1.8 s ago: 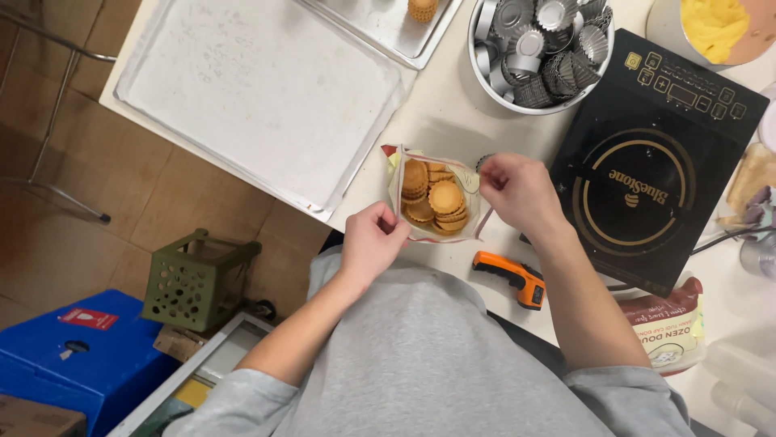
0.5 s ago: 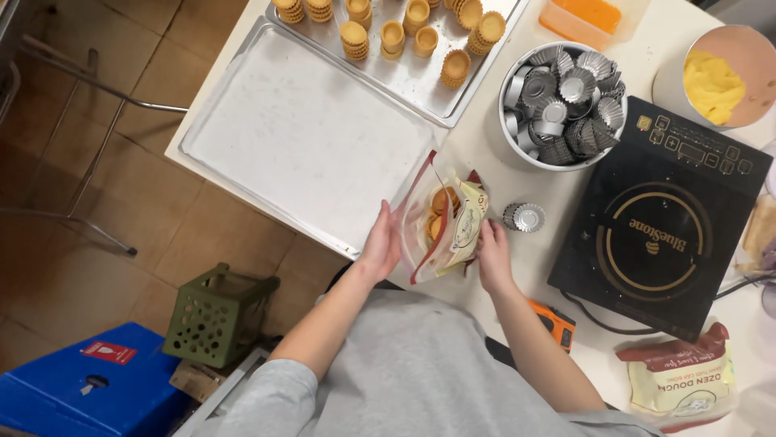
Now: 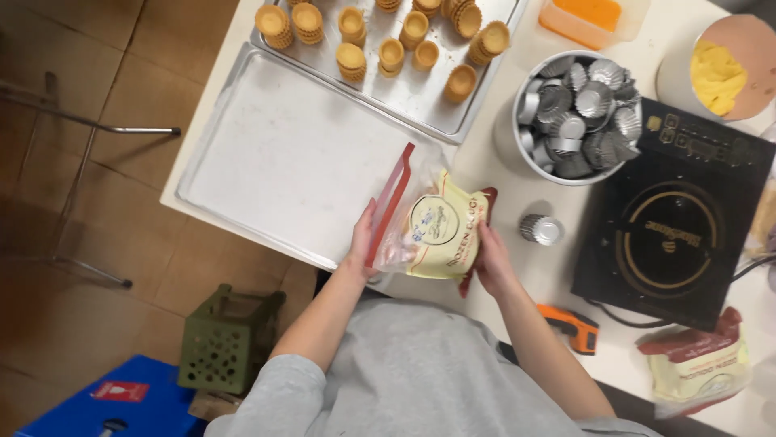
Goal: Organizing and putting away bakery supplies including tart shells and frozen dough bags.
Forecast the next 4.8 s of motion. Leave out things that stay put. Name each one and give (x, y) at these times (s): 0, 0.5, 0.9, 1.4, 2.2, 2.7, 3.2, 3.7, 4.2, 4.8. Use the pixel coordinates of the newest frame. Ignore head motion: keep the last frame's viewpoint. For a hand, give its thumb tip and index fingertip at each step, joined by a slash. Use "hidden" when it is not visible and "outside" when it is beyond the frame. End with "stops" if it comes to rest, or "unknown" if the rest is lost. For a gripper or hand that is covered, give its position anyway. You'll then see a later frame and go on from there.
frozen dough bag with blue handwriting: (434, 223) (384, 202) (341, 176) (361, 189) (421, 168) (433, 161) (471, 187) (500, 243) (509, 284) (502, 242)
pile of loose tart shells: (416, 214) (371, 191) (328, 169) (325, 168) (348, 154) stops
left hand: (375, 200)/(410, 201) (326, 178)/(368, 185) (285, 134)/(315, 119) (292, 165)/(329, 160) (291, 161)/(325, 179) (295, 182)/(312, 190) (328, 155)/(340, 154) (383, 202)/(397, 203) (495, 298)/(505, 248) (454, 218)/(458, 218)
right hand: (483, 222)/(470, 220) (406, 219)/(418, 204) (379, 196)/(382, 181) (399, 202)/(400, 187) (455, 179)/(458, 165) (464, 173)/(467, 158) (507, 206)/(512, 188) (541, 267)/(542, 241) (553, 231)/(535, 211) (546, 270)/(542, 261)

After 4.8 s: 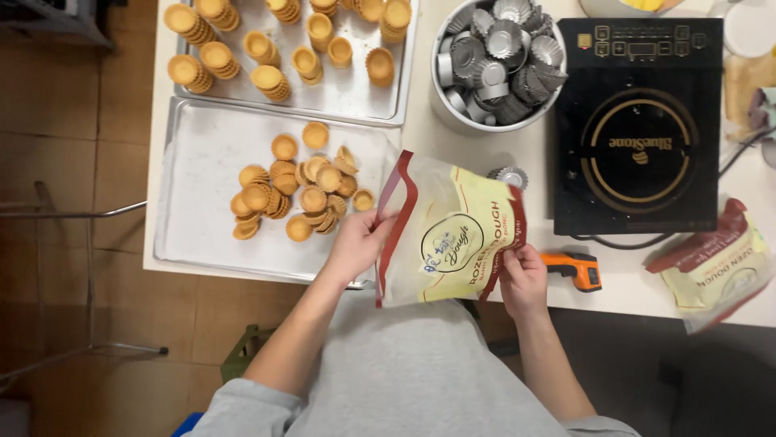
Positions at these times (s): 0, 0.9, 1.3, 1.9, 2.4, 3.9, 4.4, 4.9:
frozen dough bag with blue handwriting: (451, 233) (192, 280) (52, 350) outside outside outside outside outside
left hand: (391, 223)/(398, 222) (154, 309)/(154, 287) (25, 406)/(31, 385) outside outside outside unknown
right hand: (509, 249)/(503, 241) (267, 254)/(262, 244) (125, 281)/(122, 283) outside outside outside outside outside

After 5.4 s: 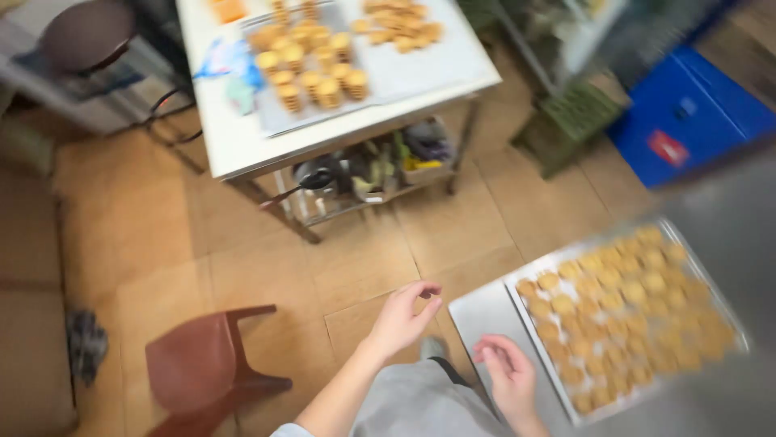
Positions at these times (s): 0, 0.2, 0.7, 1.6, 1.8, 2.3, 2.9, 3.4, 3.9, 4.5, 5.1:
thick stack of empty frozen dough bags: hidden (341, 182) (341, 182) (333, 183) (338, 161) (345, 157) (296, 121) (251, 106) (289, 136) (327, 141) (257, 91)
thin stack of empty frozen dough bags: hidden hidden hidden hidden hidden hidden (277, 2) outside outside (292, 4) outside
left hand: (439, 304)/(436, 291) (349, 289)/(348, 287) (288, 218)/(290, 225) (296, 194)/(298, 201) (312, 171)/(305, 192) (323, 170)/(334, 171) (287, 152)/(298, 147) (256, 144)/(264, 136) (277, 144)/(288, 139) (309, 145)/(316, 135) (243, 114)/(242, 102)
right hand: (486, 354)/(482, 343) (422, 312)/(420, 310) (358, 223)/(361, 227) (367, 174)/(373, 168) (373, 173)/(379, 173) (391, 169)/(393, 172) (379, 99)/(369, 101) (328, 79)/(326, 76) (348, 78)/(386, 43) (367, 122)/(361, 127) outside

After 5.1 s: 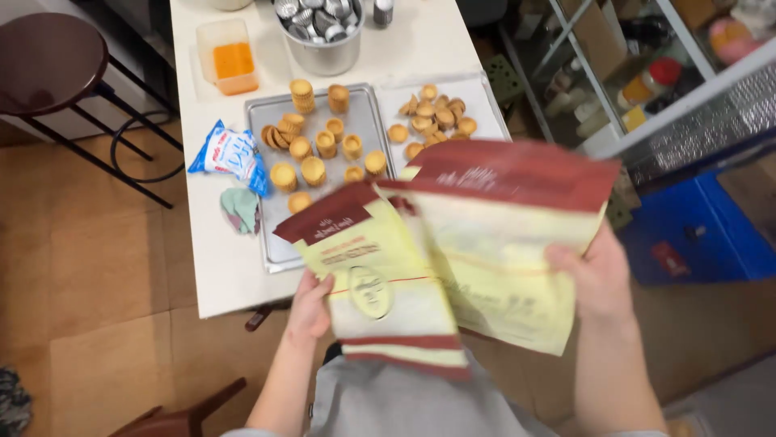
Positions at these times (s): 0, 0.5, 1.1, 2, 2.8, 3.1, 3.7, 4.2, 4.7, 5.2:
thick stack of empty frozen dough bags: (373, 277) (321, 283) (363, 265) (446, 327) (526, 371) (453, 351) (448, 293) hidden hidden hidden
thin stack of empty frozen dough bags: (509, 243) (490, 24) (447, 53) (458, 42) stops
left hand: (337, 277)/(334, 252) (313, 290)/(300, 271) (338, 282)/(317, 269) (395, 301)/(396, 276) (483, 388)/(489, 379) (436, 342)/(431, 338) (402, 299)/(398, 291) (397, 306)/(392, 293) (443, 310)/(438, 300) (594, 171)/(587, 155)
right hand: (545, 248)/(565, 192) (515, 40)/(519, 18) (469, 82)/(481, 84) (491, 338)/(482, 319) (601, 347)/(541, 315) (457, 354)/(459, 344) (439, 285)/(444, 282) (398, 292)/(403, 282) (459, 330)/(458, 325) (579, 232)/(573, 233)

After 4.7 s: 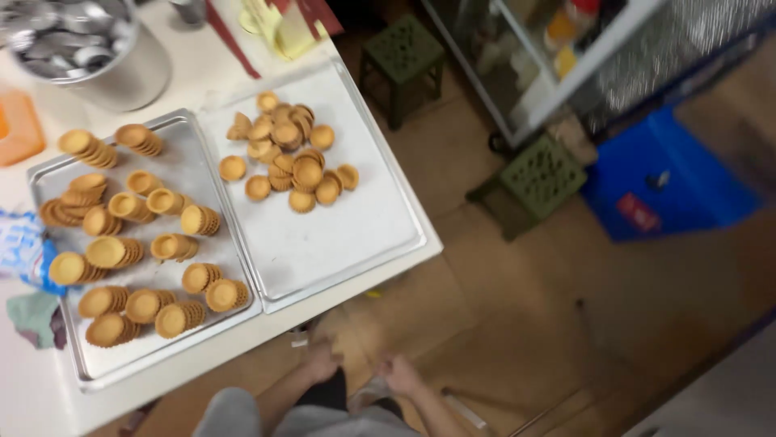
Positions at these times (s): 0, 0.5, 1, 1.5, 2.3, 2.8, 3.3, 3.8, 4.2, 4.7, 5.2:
thin stack of empty frozen dough bags: (281, 24) (281, 24) (281, 24) (253, 42) outside stops
single empty frozen dough bag: hidden hidden hidden hidden outside outside outside outside (167, 15) outside (174, 11)
left hand: (344, 359)/(339, 344) (438, 157)/(428, 136) outside (245, 66)/(225, 87) outside (173, 14)/(171, 44) outside outside/(150, 18) outside outside outside/(165, 21)
right hand: (377, 370)/(378, 361) (490, 210)/(485, 211) (377, 52)/(374, 51) (275, 30)/(275, 25) outside outside outside outside outside (236, 51)/(233, 66) (238, 34)/(223, 76)

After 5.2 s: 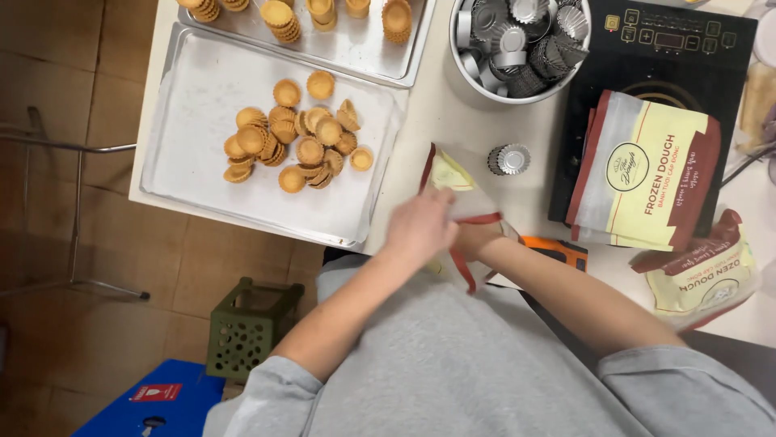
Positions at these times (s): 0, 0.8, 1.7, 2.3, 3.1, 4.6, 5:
single empty frozen dough bag: (463, 216) (449, 252) stops
small stack of tart shells: hidden hidden hidden (261, 222) (325, 231) (278, 217) (277, 217)
left hand: (452, 222)/(450, 201) (312, 214)/(311, 195) (250, 192)/(259, 179) (261, 219)/(263, 203) (272, 191)/(271, 188) (277, 236)/(281, 195) (276, 235)/(281, 197)
right hand: (453, 255)/(432, 216) (545, 292)/(551, 285) (307, 245)/(310, 238) (283, 205)/(265, 206) (329, 218)/(323, 213) (303, 207)/(292, 199) (303, 208)/(293, 201)

